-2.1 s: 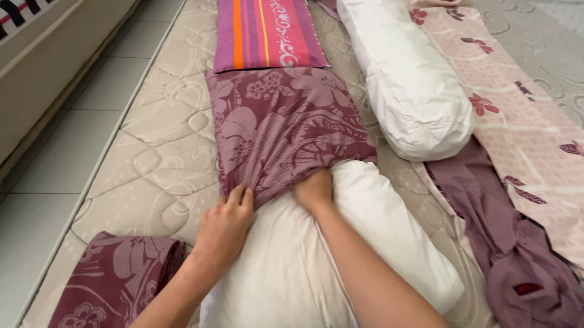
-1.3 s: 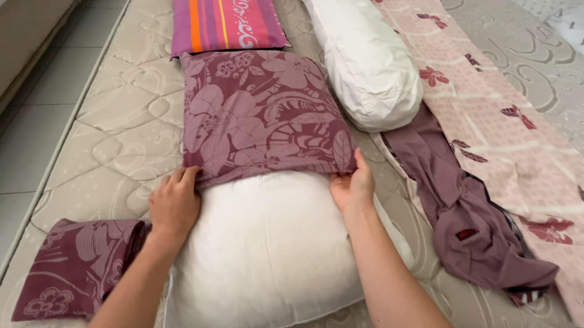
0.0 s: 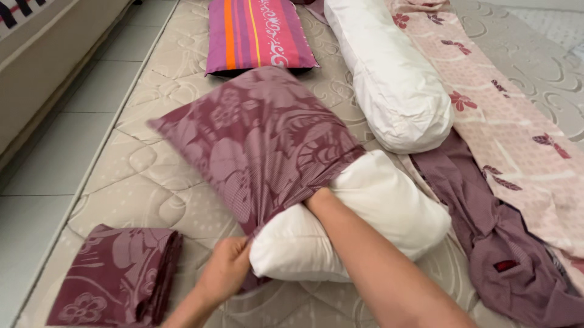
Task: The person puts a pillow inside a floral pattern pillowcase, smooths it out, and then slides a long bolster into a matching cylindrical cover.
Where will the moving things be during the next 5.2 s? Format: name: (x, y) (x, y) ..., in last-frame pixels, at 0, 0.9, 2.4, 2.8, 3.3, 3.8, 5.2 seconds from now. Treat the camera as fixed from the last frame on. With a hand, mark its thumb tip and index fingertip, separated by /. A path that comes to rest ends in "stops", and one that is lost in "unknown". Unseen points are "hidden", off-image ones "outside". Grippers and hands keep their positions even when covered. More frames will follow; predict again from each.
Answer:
white pillow: (351, 219) (331, 231) (313, 212) (334, 193) (330, 182) (329, 171) (352, 196)
purple floral pillowcase: (260, 146) (258, 135) (281, 112) (286, 112) (282, 111) (283, 107) (261, 149)
left hand: (257, 244)/(259, 250) (317, 149)/(321, 139) (250, 222)/(253, 232) (242, 216)/(258, 209) (283, 221)/(274, 188) (279, 196)/(272, 168) (315, 261)/(291, 263)
right hand: (277, 156)/(278, 146) (353, 188)/(360, 152) (350, 151)/(350, 144) (309, 262)/(278, 210) (309, 202)/(288, 170) (307, 187)/(289, 155) (284, 225)/(274, 222)

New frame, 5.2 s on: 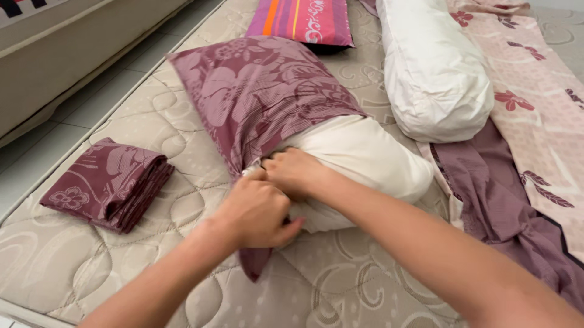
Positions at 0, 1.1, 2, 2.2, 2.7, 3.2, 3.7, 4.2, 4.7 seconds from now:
white pillow: (351, 169) (328, 154) (320, 150) (317, 160) (292, 157) (279, 165) (295, 163) (301, 165) (297, 145)
purple floral pillowcase: (265, 100) (254, 98) (257, 95) (252, 95) (258, 91) (262, 94) (273, 100) (280, 113) (288, 147)
left hand: (292, 220)/(269, 216) (290, 236)/(276, 231) (309, 215)/(304, 210) (299, 215)/(296, 207) (351, 230)/(345, 201) (351, 229)/(342, 219) (287, 228)/(279, 225) (297, 238)/(270, 233) (266, 189)/(239, 192)
right hand: (277, 187)/(270, 183) (283, 176)/(267, 170) (302, 177)/(299, 145) (370, 210)/(352, 151) (347, 168)/(339, 149) (334, 196)/(328, 184) (364, 188)/(362, 173) (353, 210)/(370, 194) (346, 174)/(360, 165)

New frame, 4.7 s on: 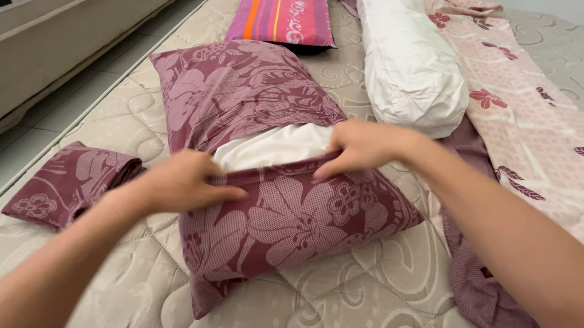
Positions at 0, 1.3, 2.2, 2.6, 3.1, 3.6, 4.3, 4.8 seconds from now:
white pillow: (274, 149) (261, 141) (236, 149) (242, 149) (249, 149) (264, 147) (277, 165) (277, 172)
purple floral pillowcase: (265, 150) (262, 159) (256, 165) (260, 161) (254, 158) (260, 160) (264, 168) (263, 173)
left hand: (242, 195)/(215, 197) (174, 278)/(166, 302) (238, 188)/(220, 180) (239, 149)/(215, 161) (230, 154)/(207, 162) (198, 147)/(184, 150) (229, 155)/(229, 151) (210, 173)/(211, 171)
right hand: (323, 177)/(338, 168) (260, 171)/(264, 169) (260, 154)/(269, 157) (251, 165)/(239, 168) (265, 141)/(266, 166) (325, 141)/(336, 137) (335, 158)/(338, 150) (342, 159)/(343, 151)

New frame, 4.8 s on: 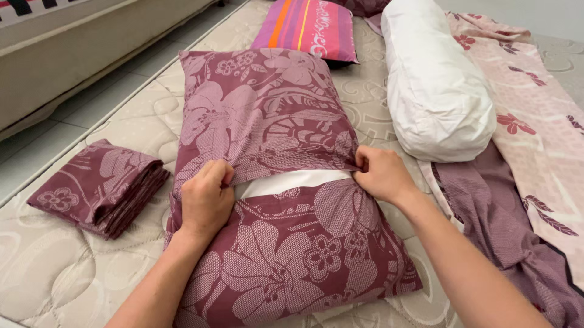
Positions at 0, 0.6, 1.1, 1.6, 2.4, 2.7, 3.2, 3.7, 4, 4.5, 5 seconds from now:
white pillow: (292, 182) (285, 182) (242, 183) (246, 191) (276, 194) (286, 181) (271, 173) (280, 167) (278, 174) (281, 193) (280, 187)
purple floral pillowcase: (278, 182) (282, 188) (268, 182) (268, 181) (271, 179) (274, 176) (274, 191) (275, 179) (268, 170) (264, 173) (271, 170)
left hand: (225, 180)/(226, 178) (218, 187)/(211, 177) (195, 202)/(195, 202) (215, 283)/(201, 239) (257, 251)/(225, 271) (258, 237)/(233, 247) (231, 194)/(212, 201) (211, 183)/(189, 189) (194, 180)/(184, 156) (189, 199)/(187, 183) (268, 151)/(264, 149)
right hand: (359, 172)/(360, 164) (351, 180)/(351, 175) (279, 185)/(287, 186) (226, 188)/(227, 208) (257, 251)/(255, 245) (249, 228)/(244, 229) (318, 199)/(333, 202) (351, 163)/(362, 174) (347, 159)/(344, 139) (359, 185)/(361, 179) (267, 204)/(274, 168)

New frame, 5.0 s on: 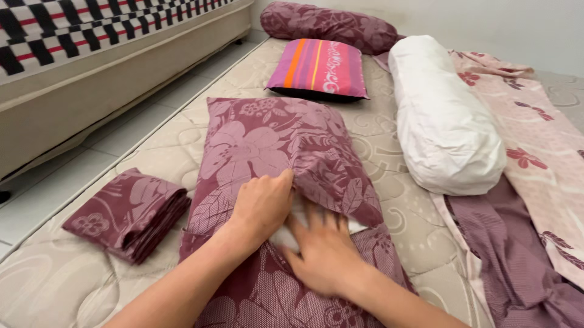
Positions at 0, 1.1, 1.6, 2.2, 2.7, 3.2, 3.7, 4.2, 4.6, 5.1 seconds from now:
white pillow: (297, 226) (297, 241) (304, 228) (278, 176) hidden hidden hidden hidden hidden hidden
purple floral pillowcase: (287, 210) (279, 241) (292, 238) (349, 204) (307, 228) (308, 236) (303, 241) (312, 209) outside hidden
left hand: (285, 191)/(281, 189) (248, 240)/(240, 232) (266, 239)/(248, 198) (310, 221)/(327, 197) (265, 203)/(257, 178) (244, 250)/(215, 239) (247, 188)/(229, 189) (247, 144)/(236, 169) outside unknown
right hand: (284, 244)/(291, 207) (355, 249)/(355, 240) (362, 210)/(350, 216) (300, 144)/(287, 108) (302, 226)/(298, 197) (384, 229)/(386, 242) (365, 200)/(367, 202) (395, 146)/(390, 146) outside unknown

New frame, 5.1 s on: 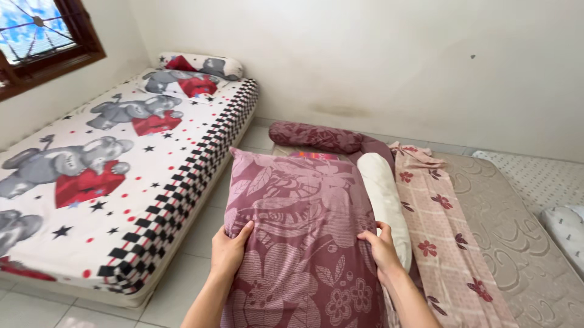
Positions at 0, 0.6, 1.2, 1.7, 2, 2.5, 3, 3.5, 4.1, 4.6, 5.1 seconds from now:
purple floral pillowcase: (301, 241) (228, 215) (217, 179) (222, 147) (246, 132) (287, 110) (307, 107) (326, 118) (326, 131) (327, 137) (332, 126)
left hand: (251, 222)/(244, 223) (179, 190)/(178, 194) (180, 159)/(182, 161) (197, 128)/(200, 131) (228, 115)/(229, 119) (279, 89)/(277, 94) (307, 89)/(305, 92) (326, 108)/(331, 105) (317, 134)/(326, 131) (319, 121)/(313, 121) (314, 135)/(308, 140)
right hand: (362, 234)/(371, 222) (287, 221)/(299, 214) (262, 187)/(279, 181) (255, 154)/(271, 152) (274, 142)/(287, 142) (308, 118)/(320, 119) (324, 114)/(336, 117) (329, 123)/(341, 130) (331, 141)/(335, 153) (334, 153)/(336, 157) (352, 125)/(357, 129)

